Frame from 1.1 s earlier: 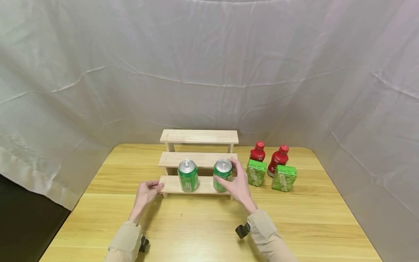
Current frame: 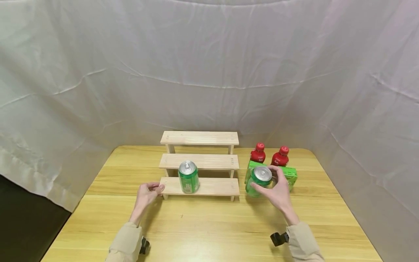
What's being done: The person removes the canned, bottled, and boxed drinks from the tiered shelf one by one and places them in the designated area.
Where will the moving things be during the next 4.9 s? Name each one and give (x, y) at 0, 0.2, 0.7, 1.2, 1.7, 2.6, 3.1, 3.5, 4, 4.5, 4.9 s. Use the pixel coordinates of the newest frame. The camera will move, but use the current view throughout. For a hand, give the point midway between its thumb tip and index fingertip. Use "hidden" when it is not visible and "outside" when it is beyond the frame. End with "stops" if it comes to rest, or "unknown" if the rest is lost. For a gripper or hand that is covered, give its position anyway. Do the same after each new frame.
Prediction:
green soda can: (259, 181) (266, 183) (283, 189) (289, 194) stops
right hand: (261, 176) (268, 178) (286, 182) (293, 189) (293, 188) (289, 181) (276, 170) (257, 168) (228, 168) (207, 170) (195, 170)

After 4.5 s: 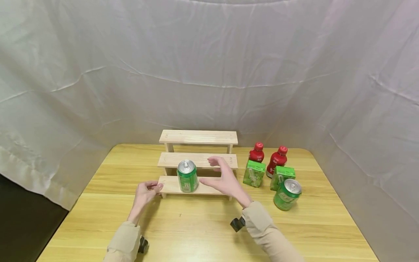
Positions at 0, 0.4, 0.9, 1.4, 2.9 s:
green soda can: (187, 175) (187, 175) (188, 175) (188, 175) (251, 181)
right hand: (206, 169) (194, 170) (186, 170) (186, 170) (253, 175)

